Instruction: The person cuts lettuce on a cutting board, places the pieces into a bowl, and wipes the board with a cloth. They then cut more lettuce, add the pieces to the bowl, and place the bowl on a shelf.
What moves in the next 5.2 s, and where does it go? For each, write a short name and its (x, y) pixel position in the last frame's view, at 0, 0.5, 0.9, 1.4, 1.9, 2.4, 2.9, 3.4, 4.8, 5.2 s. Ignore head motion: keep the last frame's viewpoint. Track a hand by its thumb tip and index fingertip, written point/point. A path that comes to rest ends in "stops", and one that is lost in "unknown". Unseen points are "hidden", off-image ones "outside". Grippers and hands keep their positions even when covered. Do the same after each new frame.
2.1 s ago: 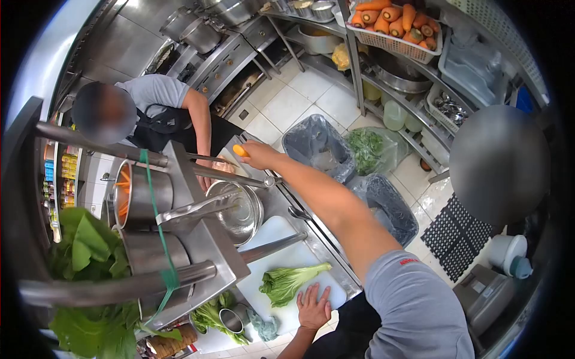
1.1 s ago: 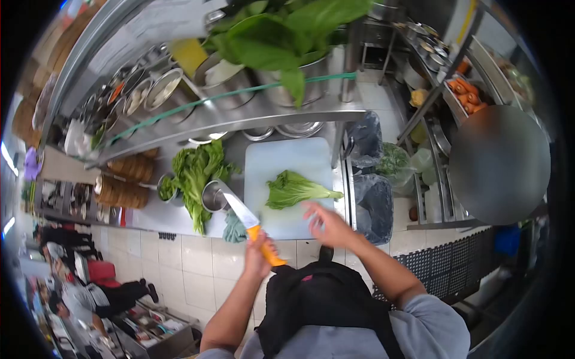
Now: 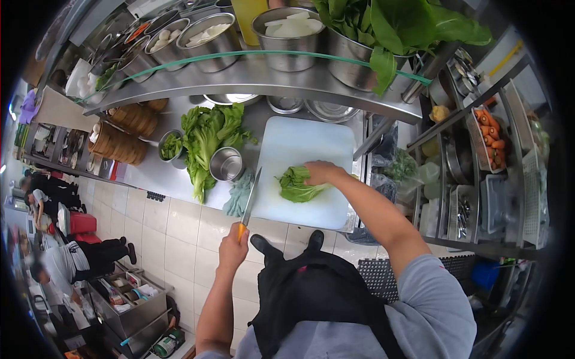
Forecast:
knife with orange handle: (248, 211) (262, 210) (268, 206) (261, 207) (264, 209) (276, 204) (261, 225) (259, 224) (228, 219) (241, 210)
small lettuce stalk: (303, 184) (299, 187) (295, 185) (298, 184) (303, 172) (322, 159) (293, 166) (296, 151) hidden (306, 146)
large lettuce head: (210, 137) (210, 137) (210, 137) (210, 137) (210, 137) (210, 137) (210, 137) (210, 137) (224, 132) (354, 182)
left hand: (246, 229)/(240, 222) (263, 228)/(257, 222) (268, 223)/(261, 219) (262, 226)/(257, 222) (265, 226)/(260, 223) (277, 223)/(269, 219) (260, 243)/(252, 240) (255, 243)/(248, 239) (223, 229)/(229, 214) (229, 222)/(235, 209)
right hand: (304, 184)/(306, 167) (282, 168)/(286, 164) (289, 169)/(288, 160) (306, 178)/(306, 174) (311, 178)/(317, 177) (327, 157)/(330, 157) (311, 188)/(310, 170) (315, 160)/(317, 148) (239, 155)/(241, 140) (334, 195)/(359, 181)

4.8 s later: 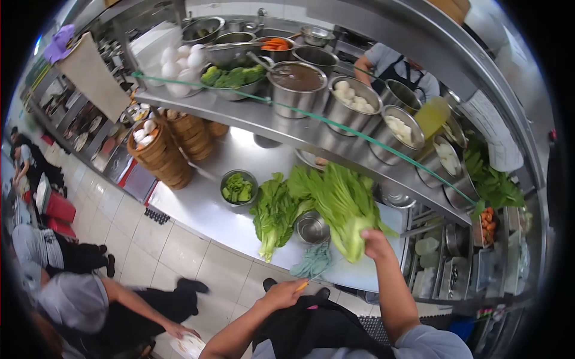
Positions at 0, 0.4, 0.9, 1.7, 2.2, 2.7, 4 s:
knife with orange handle: (307, 282) (320, 274) (331, 263) (344, 260) (323, 268) (333, 273) (338, 276)
large lettuce head: (343, 206) (402, 256) (389, 256) (381, 257) (401, 258) (401, 258) (379, 226)
lettuce stem end: hidden hidden hidden (345, 245) (339, 248) (435, 268) hidden
left hand: (301, 291)/(307, 277) (308, 284)/(312, 272) (321, 276)/(316, 269) (337, 275)/(332, 270) (324, 286)/(319, 285) (333, 289)/(327, 286) (335, 293)/(329, 289)
right hand: (361, 233)/(352, 216) (385, 265)/(405, 256) (377, 267)/(385, 238) (360, 266)/(377, 241) (341, 254)/(341, 239) (407, 268)/(424, 250) (374, 214)/(375, 202)

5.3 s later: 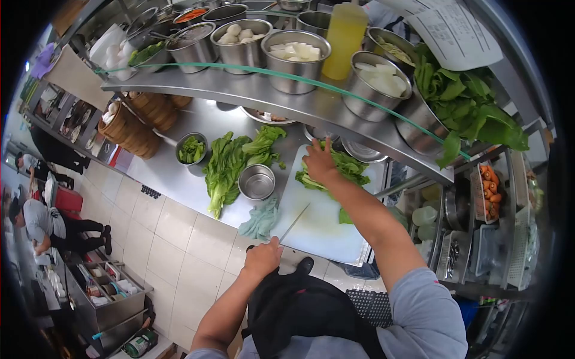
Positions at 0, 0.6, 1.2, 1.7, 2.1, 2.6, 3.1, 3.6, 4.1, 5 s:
knife with orange handle: (287, 230) (273, 235) (292, 239) (299, 223) (302, 232) (308, 233) (311, 242) (272, 233) (253, 243) (251, 237)
small lettuce leaf: hidden (318, 208) (309, 221) (309, 223) (308, 223) (310, 220) (308, 221) (308, 221) (303, 219) (258, 184)
left hand: (280, 248)/(271, 243) (270, 252)/(263, 249) (284, 261)/(277, 257) (290, 245)/(284, 240) (294, 253)/(288, 250) (298, 255)/(292, 251) (299, 261)/(294, 257) (268, 256)/(260, 254) (249, 266)/(243, 266) (248, 258)/(242, 257)
right hand: (312, 164)/(308, 158) (329, 214)/(332, 202) (316, 234)/(322, 225) (319, 236)/(324, 227) (318, 237)/(323, 229) (323, 237)/(326, 230) (328, 235)/(327, 231) (362, 244)/(370, 232) (296, 218)/(298, 213) (301, 185)/(297, 183)

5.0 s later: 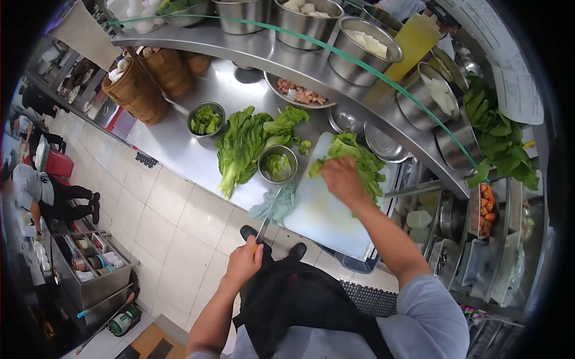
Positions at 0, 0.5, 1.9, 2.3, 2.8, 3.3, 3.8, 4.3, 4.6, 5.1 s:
knife with orange handle: (266, 223) (305, 224) (262, 228) (275, 231) (289, 226) (289, 229) (303, 230) (317, 215) (315, 227) (324, 232)
small lettuce piece: (317, 168) (316, 207) (281, 167) hidden hidden hidden hidden hidden hidden hidden
medium lettuce leaf: hidden hidden hidden hidden (345, 141) (350, 155) (325, 217) (326, 214) (323, 215) (323, 210)
left hand: (261, 245)/(254, 243) (295, 247)/(288, 243) (260, 249)/(253, 247) (270, 248)/(263, 245) (280, 245)/(274, 240) (278, 250)/(272, 245) (295, 249)/(288, 246) (305, 233)/(299, 230) (307, 250)/(301, 247) (311, 253)/(306, 251)
right hand: (325, 174)/(321, 171) (324, 212)/(322, 210) (302, 168)/(302, 159) (350, 157)/(341, 152) (335, 146)/(331, 143) (368, 153)/(372, 147) (343, 226)/(344, 224) (344, 227)/(347, 225) (342, 225)/(344, 223) (340, 224)/(341, 222)

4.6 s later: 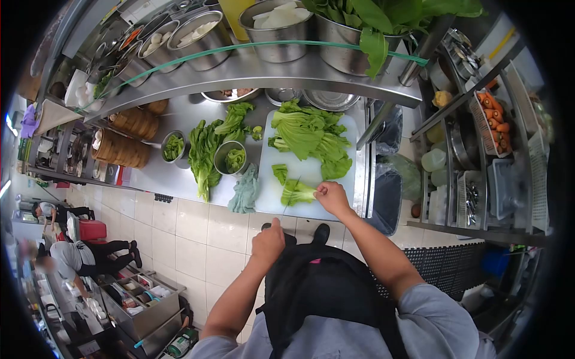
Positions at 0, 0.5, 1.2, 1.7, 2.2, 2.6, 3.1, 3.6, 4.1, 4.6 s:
knife with orange handle: (282, 202) (291, 205) (302, 204) (254, 208) (238, 218) (231, 219) (241, 212) (252, 193) (263, 202) (270, 204)
medium lettuce leaf: (294, 188) (292, 184) (294, 182) (291, 181) (290, 185) (224, 159) (232, 160) stops
large lettuce leaf: hidden hidden hidden hidden hidden hidden (308, 125) (332, 118) (349, 136) (338, 125)
left hand: (281, 226)/(275, 225) (285, 229)/(278, 227) (293, 227)/(287, 223) (255, 231)/(247, 230) (241, 241)/(235, 242) (228, 238)/(223, 237) (232, 230)/(227, 226) (244, 213)/(238, 209) (259, 222)/(253, 218) (265, 228)/(258, 225)
right hand: (315, 191)/(318, 190) (312, 191)/(315, 189) (319, 194)/(322, 192) (322, 200)/(329, 179) (281, 184)/(285, 180) (213, 161)/(218, 158) (289, 127)/(295, 121) (343, 93)/(343, 91) (373, 112)/(366, 105) (320, 140)/(313, 130)

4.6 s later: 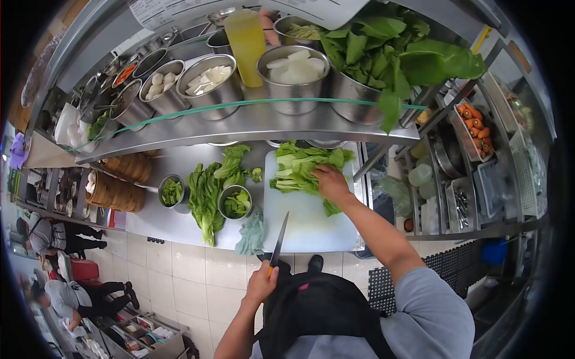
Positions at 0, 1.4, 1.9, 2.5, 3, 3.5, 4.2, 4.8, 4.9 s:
knife with orange handle: (279, 244) (266, 242) (287, 241) (288, 225) (290, 242) (296, 239) (300, 245) (309, 247) (313, 247)
broad lettuce leaf: (310, 175) (308, 222) (299, 221) (305, 217) (298, 224) stops
left hand: (277, 267)/(269, 265) (267, 259)/(262, 261) (287, 257)/(279, 256) (285, 244)/(277, 242) (288, 262)/(280, 260) (292, 261)/(285, 259) (294, 266)/(286, 263) (303, 268)/(296, 265) (305, 267)/(299, 264)
right hand: (320, 178)/(313, 169) (328, 238)/(331, 222) (310, 233)/(312, 203) (315, 234)/(314, 217) (307, 238)/(306, 224) (319, 243)/(320, 221) (330, 236)/(326, 235) stops

